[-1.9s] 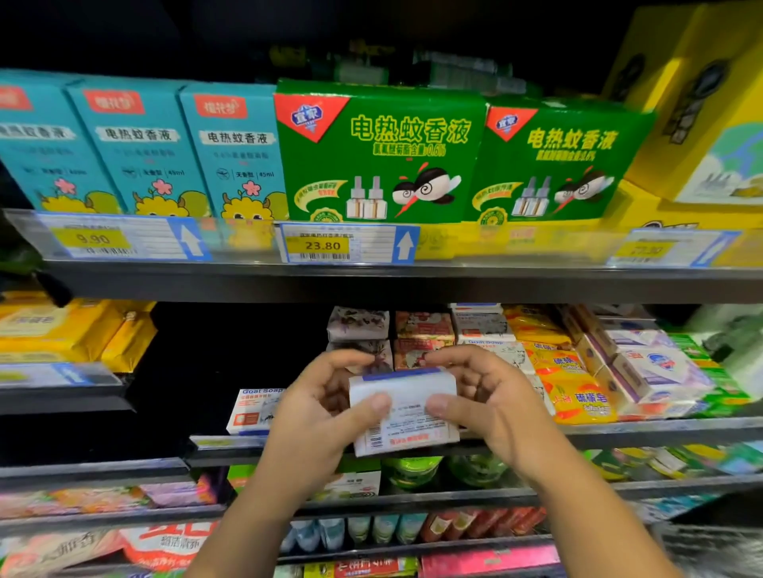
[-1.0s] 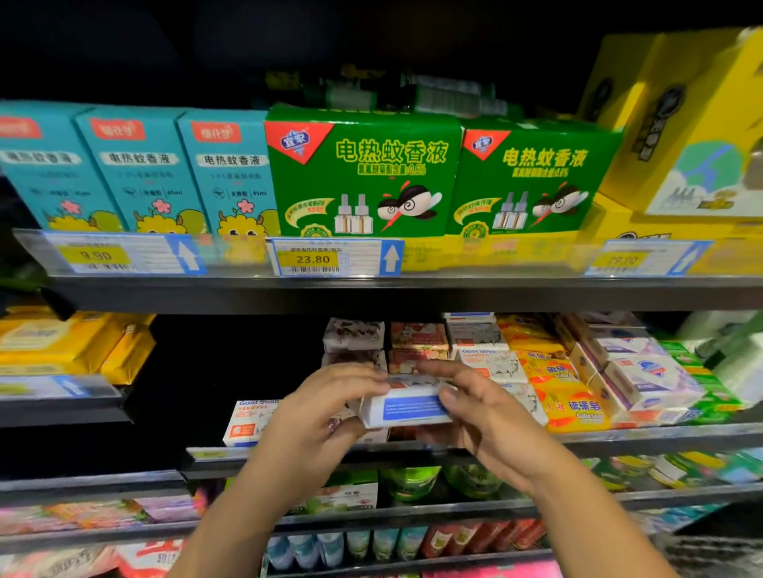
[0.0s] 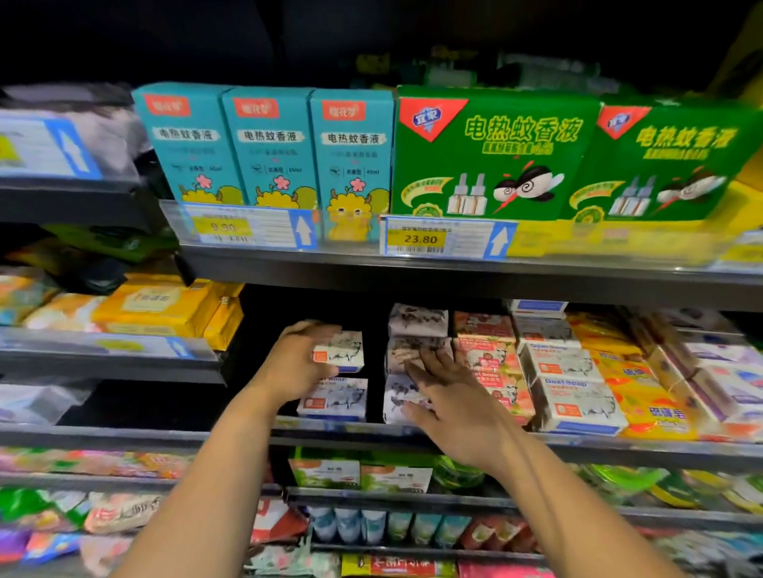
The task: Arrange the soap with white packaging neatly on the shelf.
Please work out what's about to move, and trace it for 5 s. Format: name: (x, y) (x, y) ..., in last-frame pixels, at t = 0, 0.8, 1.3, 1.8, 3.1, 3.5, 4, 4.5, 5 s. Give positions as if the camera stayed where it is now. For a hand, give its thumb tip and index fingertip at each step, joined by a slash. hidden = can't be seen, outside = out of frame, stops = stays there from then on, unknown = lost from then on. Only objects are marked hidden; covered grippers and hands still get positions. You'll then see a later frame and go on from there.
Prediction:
white Goat Soap box: (539, 306) (539, 306) (539, 306) (546, 301) (522, 382) (492, 417) (470, 407) (472, 399) (438, 387)
left hand: (336, 371)/(337, 333) (358, 384)/(359, 360) (492, 367)/(474, 332) (530, 375)/(502, 334) (521, 402)/(507, 365) (482, 378)/(475, 369) (469, 421)/(458, 378) (458, 443)/(447, 347) (439, 384)/(413, 367)
right hand: (403, 398)/(406, 354) (404, 398)/(410, 353) (531, 362)/(518, 337) (544, 336)/(554, 277) (544, 368)/(512, 380) (508, 395)/(500, 393) (502, 377)/(470, 400) (484, 371)/(474, 379) (455, 417)/(445, 371)

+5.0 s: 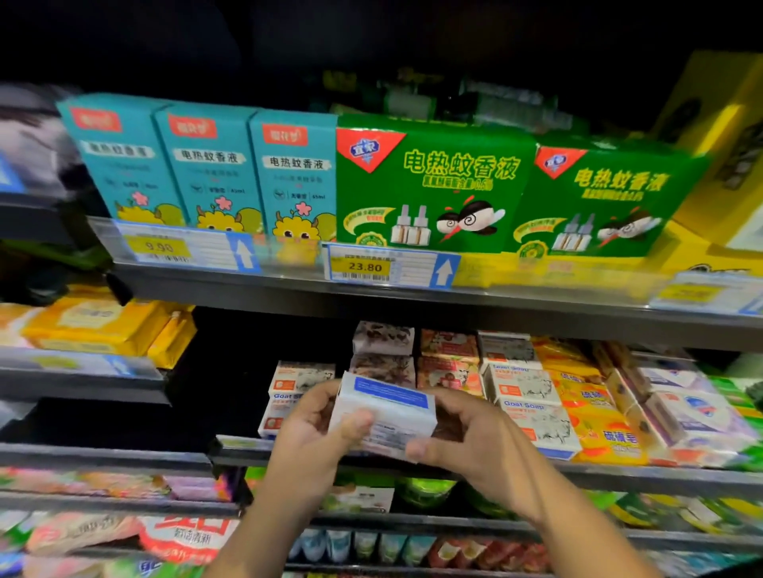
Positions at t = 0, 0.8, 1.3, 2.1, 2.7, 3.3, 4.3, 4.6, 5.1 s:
white Goat Soap box: (385, 415) (409, 426) (407, 415) (388, 399) (312, 337) (320, 351) (312, 350) stops
left hand: (387, 412)/(365, 390) (408, 464)/(405, 399) (403, 402)/(372, 360) (397, 415)/(406, 390) (320, 344)/(303, 333) (309, 356)/(328, 337) (459, 384)/(434, 348) (473, 392)/(432, 347) (470, 390)/(436, 344)
right hand: (401, 446)/(397, 397) (415, 453)/(426, 394) (426, 420)/(432, 381) (422, 414)/(401, 373) (375, 407)/(384, 362) (380, 407)/(384, 360) (488, 371)/(492, 373) (498, 339)/(505, 316) (490, 341)/(496, 324)

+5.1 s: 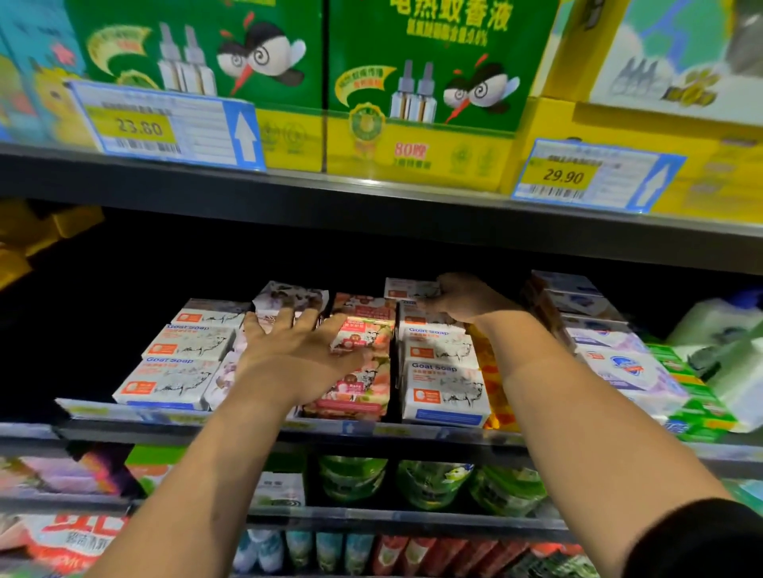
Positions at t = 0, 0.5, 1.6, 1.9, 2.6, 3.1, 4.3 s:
white Goat Soap box: (412, 290) (410, 286) (300, 367) (221, 385) (228, 375) (207, 335) (196, 341)
left hand: (370, 348)/(344, 302) (368, 346)/(342, 305) (319, 409)/(314, 359) (261, 438)/(266, 372) (240, 480)/(245, 315) (237, 382)/(238, 348) (252, 379)/(242, 326)
right hand: (414, 306)/(426, 292) (423, 289)/(431, 272) (359, 373)/(374, 371) (312, 366)/(311, 376) (304, 377)/(299, 380) (275, 369)/(295, 358) (249, 425)/(274, 375)

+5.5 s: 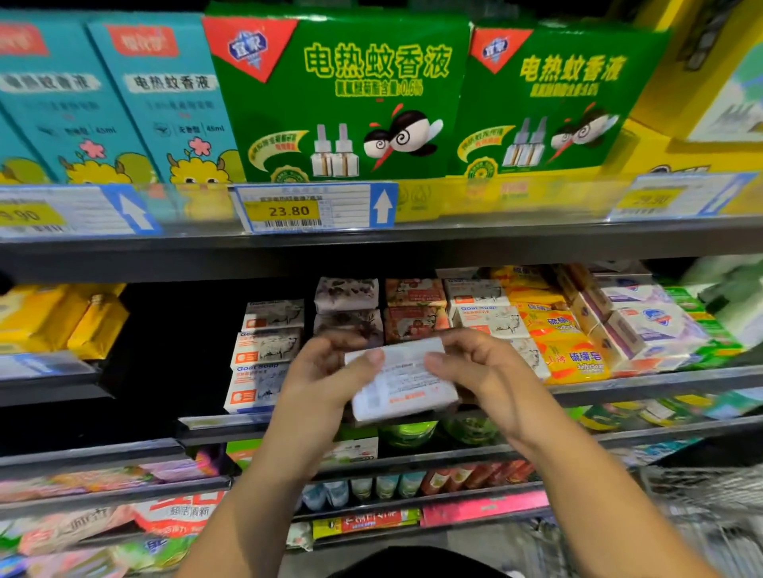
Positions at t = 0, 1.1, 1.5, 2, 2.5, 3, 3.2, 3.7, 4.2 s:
white Goat Soap box: (401, 379) (367, 352) (291, 326) (274, 284) (287, 286) (278, 288) stops
left hand: (385, 352)/(370, 346) (384, 394)/(367, 314) (295, 347)/(276, 301) (272, 302)/(256, 268) (275, 290)/(290, 277) (292, 323)/(288, 313) (326, 321)/(316, 313) (442, 328)/(409, 294) (445, 324)/(416, 294)
right hand: (416, 363)/(415, 355) (396, 373)/(392, 318) (345, 341)/(343, 318) (312, 358)/(324, 330) (315, 355)/(329, 309) (341, 344)/(332, 322) (400, 316)/(390, 311) (489, 290)/(496, 305) (483, 308)/(491, 286)

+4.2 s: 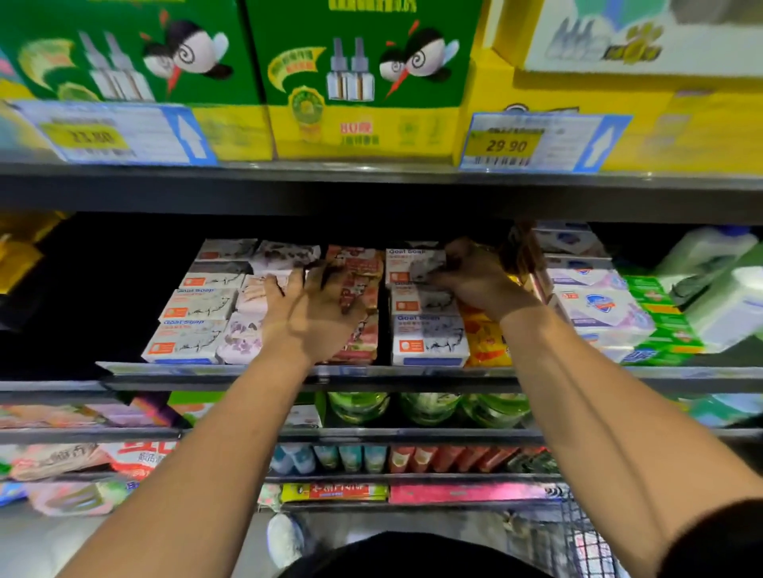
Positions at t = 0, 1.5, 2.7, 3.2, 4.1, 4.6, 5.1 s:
white Goat Soap box: (415, 266) (455, 370) (448, 356) (442, 358) (427, 344) (441, 356) (440, 364)
left hand: (365, 293)/(349, 263) (444, 395)/(440, 349) (436, 328)/(417, 320) (422, 387)/(419, 330) (425, 344)/(405, 316) (463, 382)/(455, 321) (422, 403)/(422, 360)
right hand: (421, 283)/(437, 261) (487, 344)/(465, 347) (466, 359)/(459, 321) (478, 326)/(437, 335) (449, 360)/(438, 323) (433, 408)/(434, 358) (434, 394)/(439, 328)

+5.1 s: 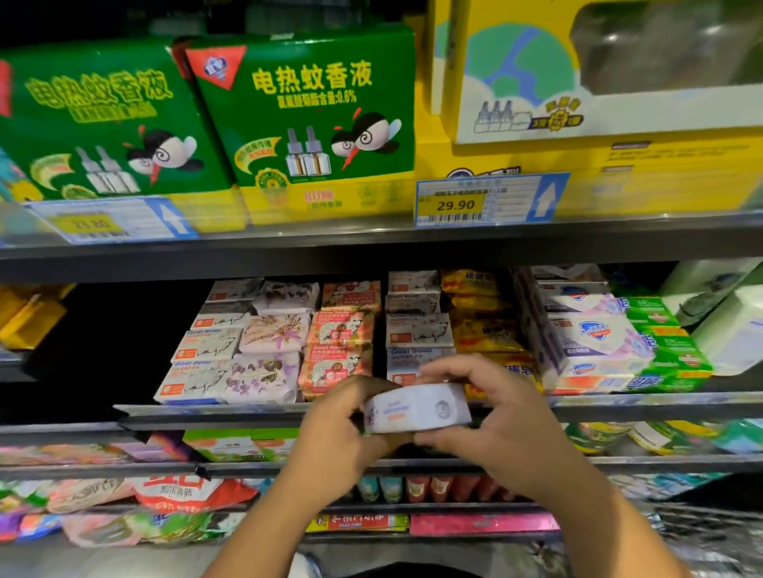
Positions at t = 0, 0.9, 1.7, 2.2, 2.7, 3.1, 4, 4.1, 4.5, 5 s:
white Goat Soap box: (417, 408) (405, 377) (226, 355) (197, 313) (228, 284) (225, 285) (217, 289) stops
left hand: (410, 443)/(407, 400) (384, 401)/(378, 353) (259, 394)/(249, 326) (217, 333)/(210, 289) (237, 292)/(236, 262) (235, 296)/(244, 268) (376, 360)/(373, 338) (376, 356)/(376, 331) (376, 357)/(378, 332) (394, 375)/(399, 317)
right hand: (414, 437)/(414, 372) (439, 384)/(430, 340) (278, 328)/(277, 334) (234, 354)/(259, 310) (233, 354)/(260, 309) (229, 348)/(255, 317) unknown

